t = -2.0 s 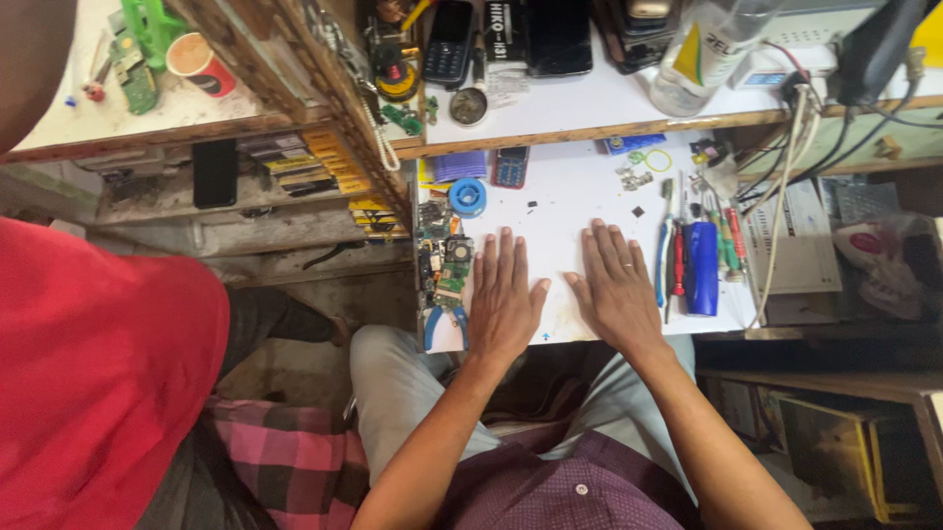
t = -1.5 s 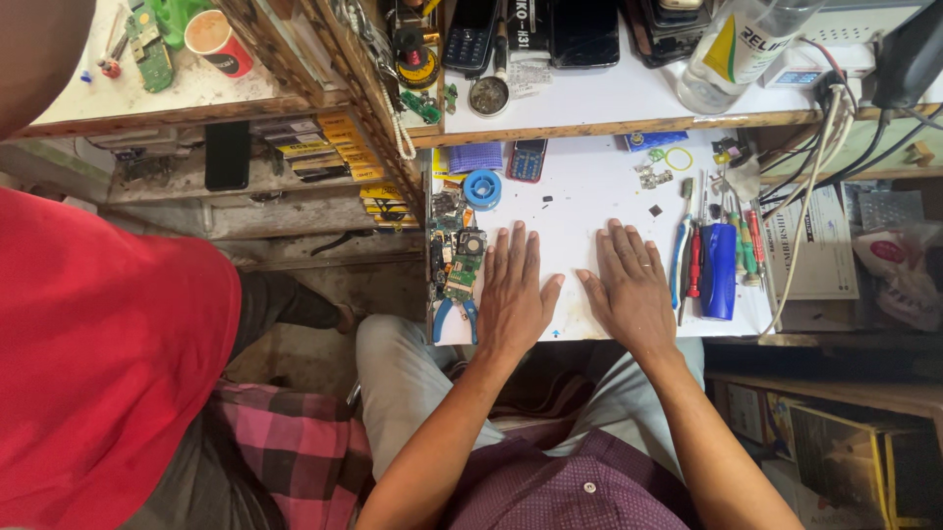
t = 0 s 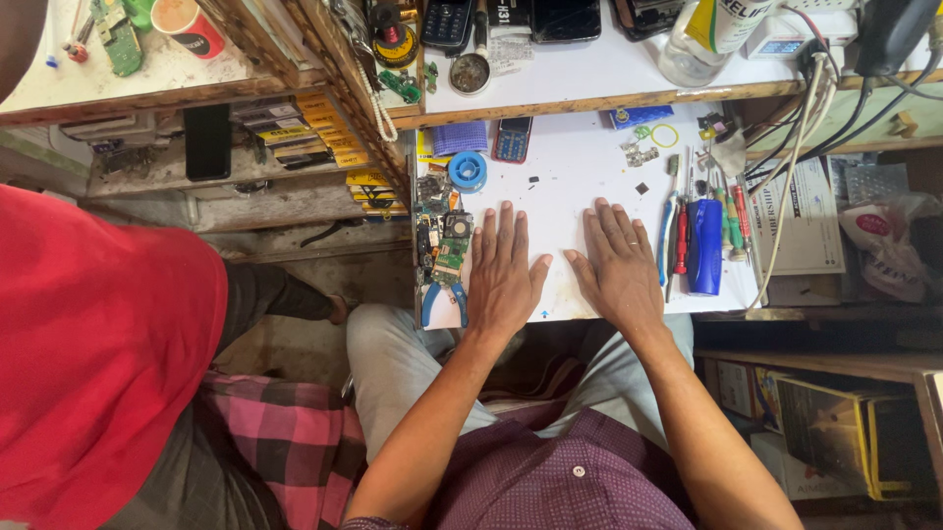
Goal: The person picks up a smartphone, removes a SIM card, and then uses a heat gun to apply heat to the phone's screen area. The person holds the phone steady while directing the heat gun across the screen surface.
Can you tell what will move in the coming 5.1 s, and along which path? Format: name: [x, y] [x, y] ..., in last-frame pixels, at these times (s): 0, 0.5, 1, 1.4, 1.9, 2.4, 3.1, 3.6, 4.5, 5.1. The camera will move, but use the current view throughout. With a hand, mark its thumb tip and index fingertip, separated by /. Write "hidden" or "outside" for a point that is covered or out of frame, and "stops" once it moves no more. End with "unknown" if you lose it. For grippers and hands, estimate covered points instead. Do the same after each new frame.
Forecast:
black-screened smartphone with grey back: [566, 13] [566, 13] [566, 13] [566, 13] outside outside [566, 251] [569, 241] [595, 249] [586, 248]
left hand: [549, 258]/[518, 213] [540, 249]/[527, 212] [465, 237]/[440, 206] [521, 161]/[511, 152] outside [587, 19]/outside [558, 277]/[568, 243] [566, 263]/[536, 219] [592, 278]/[585, 253] [575, 261]/[569, 234]
right hand: [570, 252]/[593, 211] [569, 252]/[592, 209] [567, 252]/[590, 210] [565, 250]/[586, 208] [561, 248]/[583, 206] [559, 247]/[581, 207] [570, 252]/[583, 209] [582, 233]/[580, 205] [602, 232]/[580, 212] [600, 230]/[582, 208]

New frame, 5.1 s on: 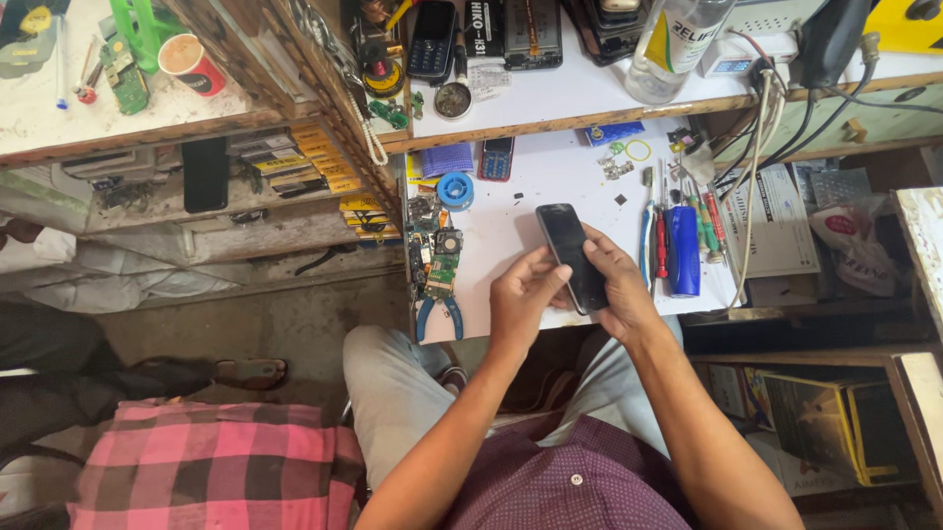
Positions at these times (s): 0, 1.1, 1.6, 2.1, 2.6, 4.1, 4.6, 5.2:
black-screened smartphone with grey back: [572, 258] [573, 249] [563, 253] [571, 241] [574, 252] [576, 251] [577, 251] [569, 239]
left hand: [563, 272]/[556, 246] [541, 235]/[544, 226] [542, 248]/[547, 226] [547, 249]/[544, 231] [539, 255]/[547, 234] [544, 256]/[549, 235] [542, 255]/[549, 235] [545, 259]/[537, 241]
right hand: [585, 240]/[567, 222] [592, 232]/[581, 234] [571, 251]/[559, 227] [570, 251]/[569, 233] [577, 256]/[568, 236] [575, 257]/[569, 240] [572, 256]/[567, 239] [576, 246]/[600, 204]

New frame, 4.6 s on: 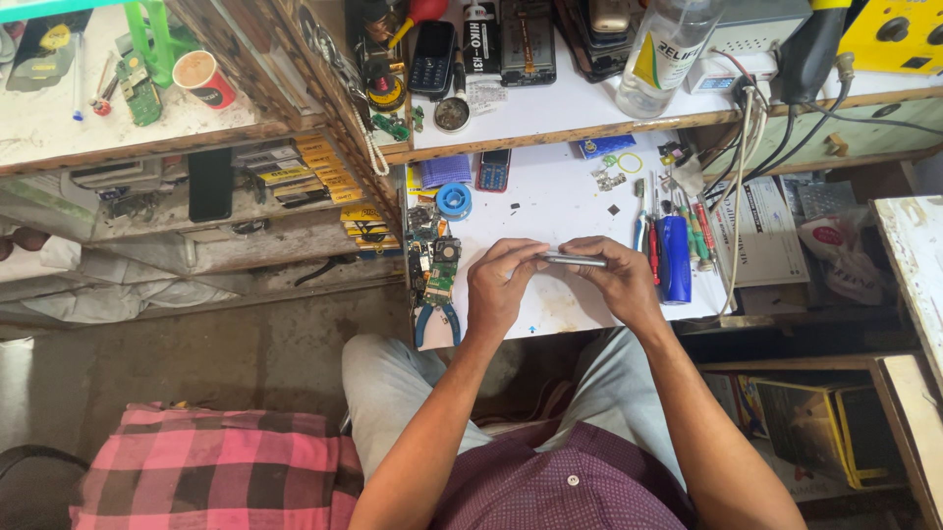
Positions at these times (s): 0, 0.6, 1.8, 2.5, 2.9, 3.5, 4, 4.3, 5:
black-screened smartphone with grey back: [572, 259] [564, 248] [526, 267] [512, 291] [463, 278] [448, 266] [428, 241] [431, 244] [437, 246]
SIM ejector pin on a black cord: hidden hidden hidden hidden hidden [393, 153] [456, 203] [455, 216] [467, 214]
left hand: [538, 263]/[545, 244] [541, 268]/[533, 251] [526, 264]/[470, 234] [502, 265]/[490, 249] [470, 266]/[462, 251] [442, 262]/[428, 247] [412, 236]/[410, 219] [415, 238]/[415, 220] [422, 241]/[424, 224]
right hand: [567, 265]/[563, 248] [572, 255]/[594, 214] [564, 268]/[564, 274] [420, 221]/[416, 209] [346, 141]/[366, 127] [391, 149]/[397, 144] [464, 217]/[460, 207] [469, 230]/[460, 220] [475, 220]/[472, 210]

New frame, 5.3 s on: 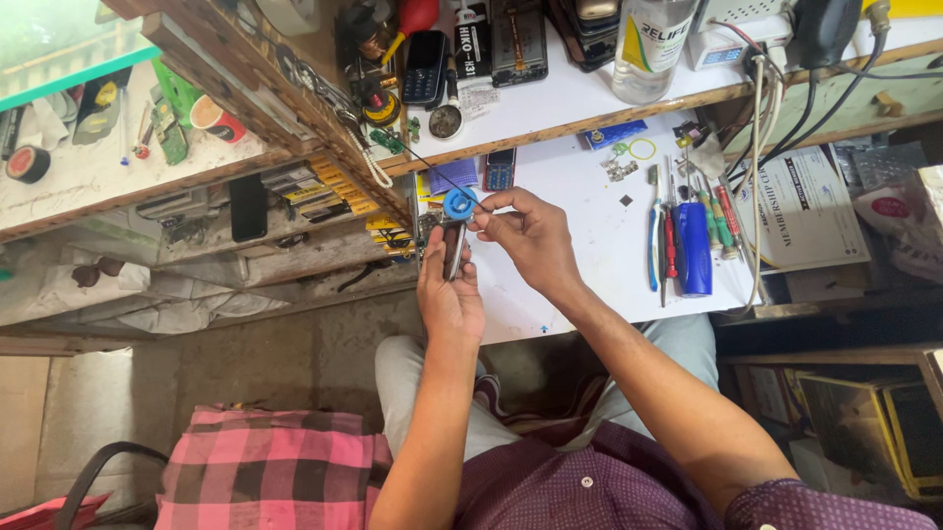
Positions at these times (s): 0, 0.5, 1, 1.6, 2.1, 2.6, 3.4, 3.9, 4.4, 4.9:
black-screened smartphone with grey back: [452, 249] [452, 250] [439, 247] [430, 245] [428, 242] [434, 248] [450, 251] [475, 248] [504, 261] [444, 264]
small black SIM card tray: hidden hidden hidden hidden hidden hidden [501, 208] [505, 201] [521, 218] [535, 234]
SIM ejector pin on a black cord: [474, 213] [477, 213] [470, 218] [474, 215] [480, 205] [493, 203] [509, 171] hidden hidden hidden
left hand: [434, 246]/[438, 228] [439, 248]/[437, 229] [431, 247]/[424, 226] [429, 244]/[420, 223] [428, 243]/[418, 222] [433, 248]/[419, 228] [458, 247]/[463, 230] [489, 241]/[491, 237] [525, 258]/[520, 250] [448, 252]/[451, 241]
right hand: [483, 219]/[482, 210] [483, 221]/[483, 212] [483, 223]/[477, 214] [483, 218]/[479, 212] [488, 212]/[488, 204] [494, 211]/[498, 200] [511, 178]/[512, 167] [506, 183]/[502, 182] [528, 242]/[526, 234] [544, 232]/[538, 225]

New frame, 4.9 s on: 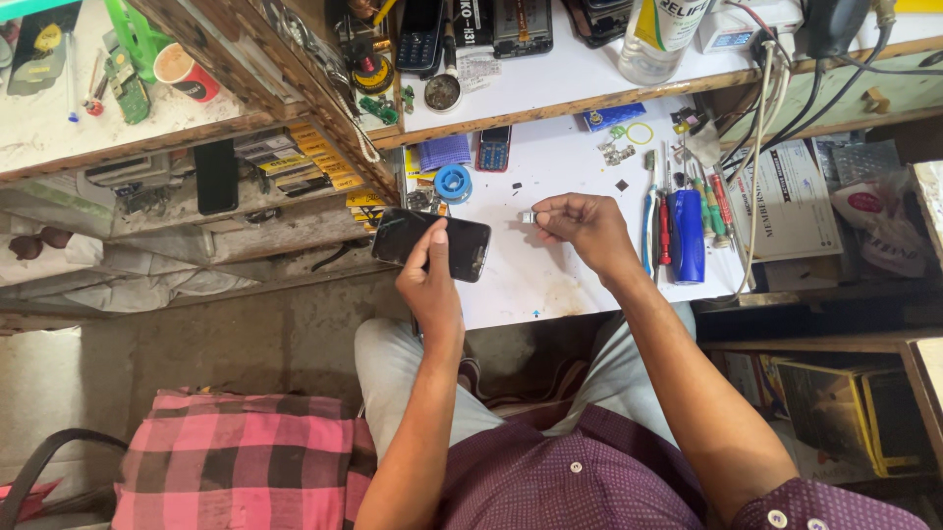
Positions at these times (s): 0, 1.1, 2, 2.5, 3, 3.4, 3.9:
black-screened smartphone with grey back: [432, 244] [425, 245] [483, 227] [542, 222] [549, 231] stops
small black SIM card tray: [528, 216] [517, 234] [496, 249] [485, 258] stops
left hand: [438, 233]/[440, 221] [429, 234]/[436, 222] [480, 231]/[421, 201] [553, 220]/[505, 179] [556, 237]/[537, 176] [552, 250]/[545, 173] [553, 238]/[530, 180]
right hand: [537, 215]/[530, 207] [514, 242]/[513, 219] [555, 232]/[533, 231] [565, 283]/[572, 253] [566, 295]/[574, 271] [560, 304]/[571, 278] [570, 300]/[582, 276]

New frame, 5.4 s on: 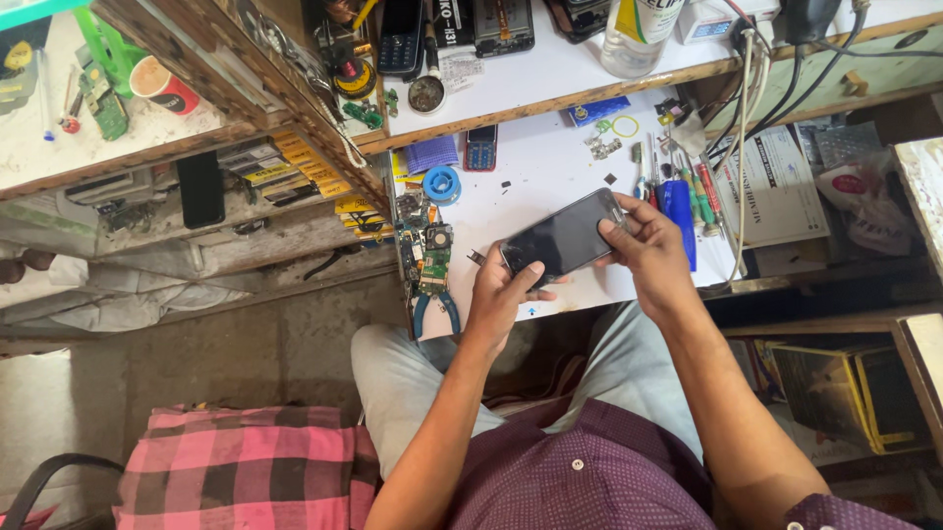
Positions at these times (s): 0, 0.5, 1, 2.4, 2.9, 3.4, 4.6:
black-screened smartphone with grey back: [563, 240] [555, 269] [546, 266] [543, 259] [543, 254] [541, 253] [526, 261]
left hand: [538, 266]/[531, 241] [525, 252]/[578, 252] [505, 249]/[564, 245] [501, 243]/[561, 237] [499, 243]/[560, 229] [521, 242]/[531, 220] [499, 246]/[543, 248]
right hand: [607, 224]/[604, 201] [572, 225]/[560, 208] [615, 221]/[605, 211] [615, 251]/[606, 242] [633, 305]/[621, 313] [633, 304]/[633, 305] [641, 281]/[643, 269]

